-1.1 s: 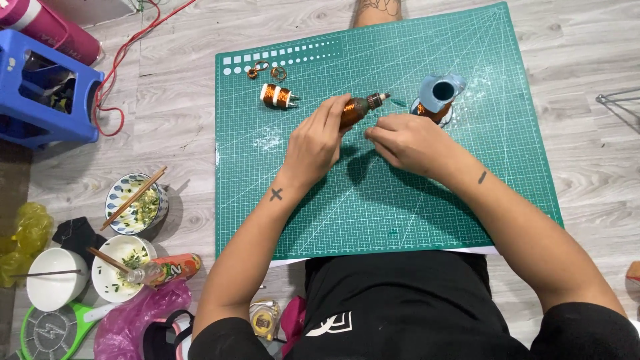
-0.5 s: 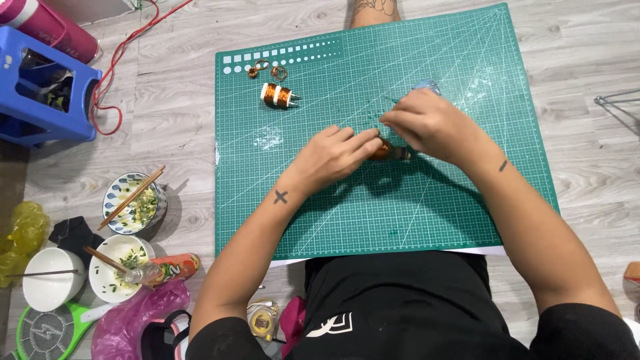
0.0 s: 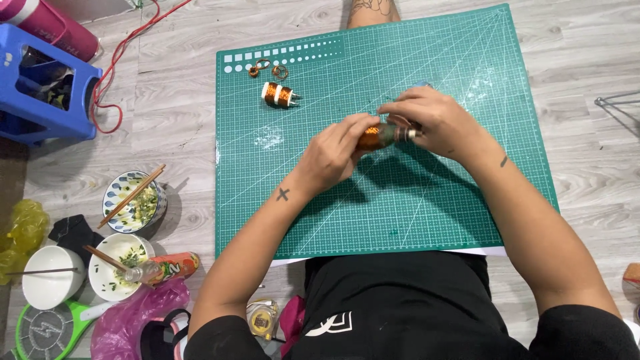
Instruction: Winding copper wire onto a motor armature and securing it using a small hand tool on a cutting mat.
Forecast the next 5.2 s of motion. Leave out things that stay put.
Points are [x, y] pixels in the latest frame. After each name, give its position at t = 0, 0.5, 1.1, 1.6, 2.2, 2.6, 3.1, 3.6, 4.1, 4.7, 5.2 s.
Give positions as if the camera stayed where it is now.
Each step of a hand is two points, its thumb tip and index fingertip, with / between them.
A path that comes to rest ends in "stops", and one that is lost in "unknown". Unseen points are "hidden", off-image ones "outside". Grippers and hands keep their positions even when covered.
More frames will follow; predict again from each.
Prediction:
motor armature wound with copper wire: [375, 136] [342, 106] [316, 87] [280, 66] [247, 53] [226, 54] [195, 52] [177, 56] [177, 63] [326, 71] [351, 92]
blue spool of copper wire: [425, 105] [418, 111] [427, 82] [437, 70] [442, 59] [446, 53] [446, 43] [449, 44] [448, 47] [450, 54] [450, 54]
left hand: [369, 142]/[376, 115] [352, 119]/[344, 88] [327, 100]/[323, 78] [296, 77]/[287, 55] [257, 62]/[250, 46] [243, 61]/[229, 46] [213, 58]/[207, 50] [194, 56]/[190, 52] [190, 61]/[188, 58] [333, 88]/[326, 57] [357, 109]/[349, 78]
right hand: [397, 117]/[385, 106] [411, 122]/[402, 86] [403, 88]/[415, 49] [422, 87]/[430, 28] [427, 69]/[436, 29] [439, 79]/[440, 9] [448, 64]/outside [444, 59]/outside [448, 62]/outside [363, 123]/[375, 51] [373, 107]/[373, 106]

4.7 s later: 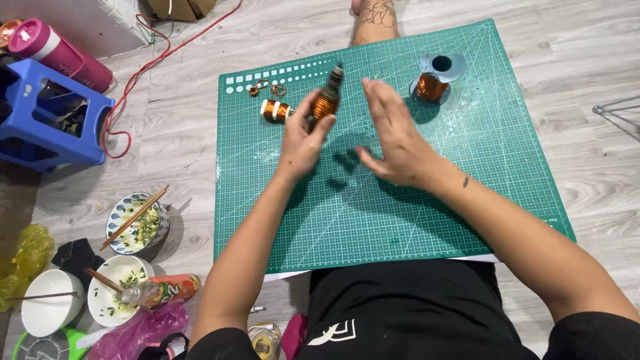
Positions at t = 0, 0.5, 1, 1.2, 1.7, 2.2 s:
motor armature wound with copper wire: [325, 100] [348, 118] [355, 129] [358, 131] [389, 160] [345, 122]
left hand: [331, 114]/[324, 88] [354, 132]/[346, 105] [353, 145]/[348, 117] [349, 147]/[351, 116] [372, 158]/[377, 146] [342, 130]/[336, 120]
right hand: [359, 145]/[366, 81] [367, 130]/[368, 129] [368, 145]/[357, 140] [370, 144]/[357, 140] [388, 114]/[382, 117] [364, 154]/[361, 158]

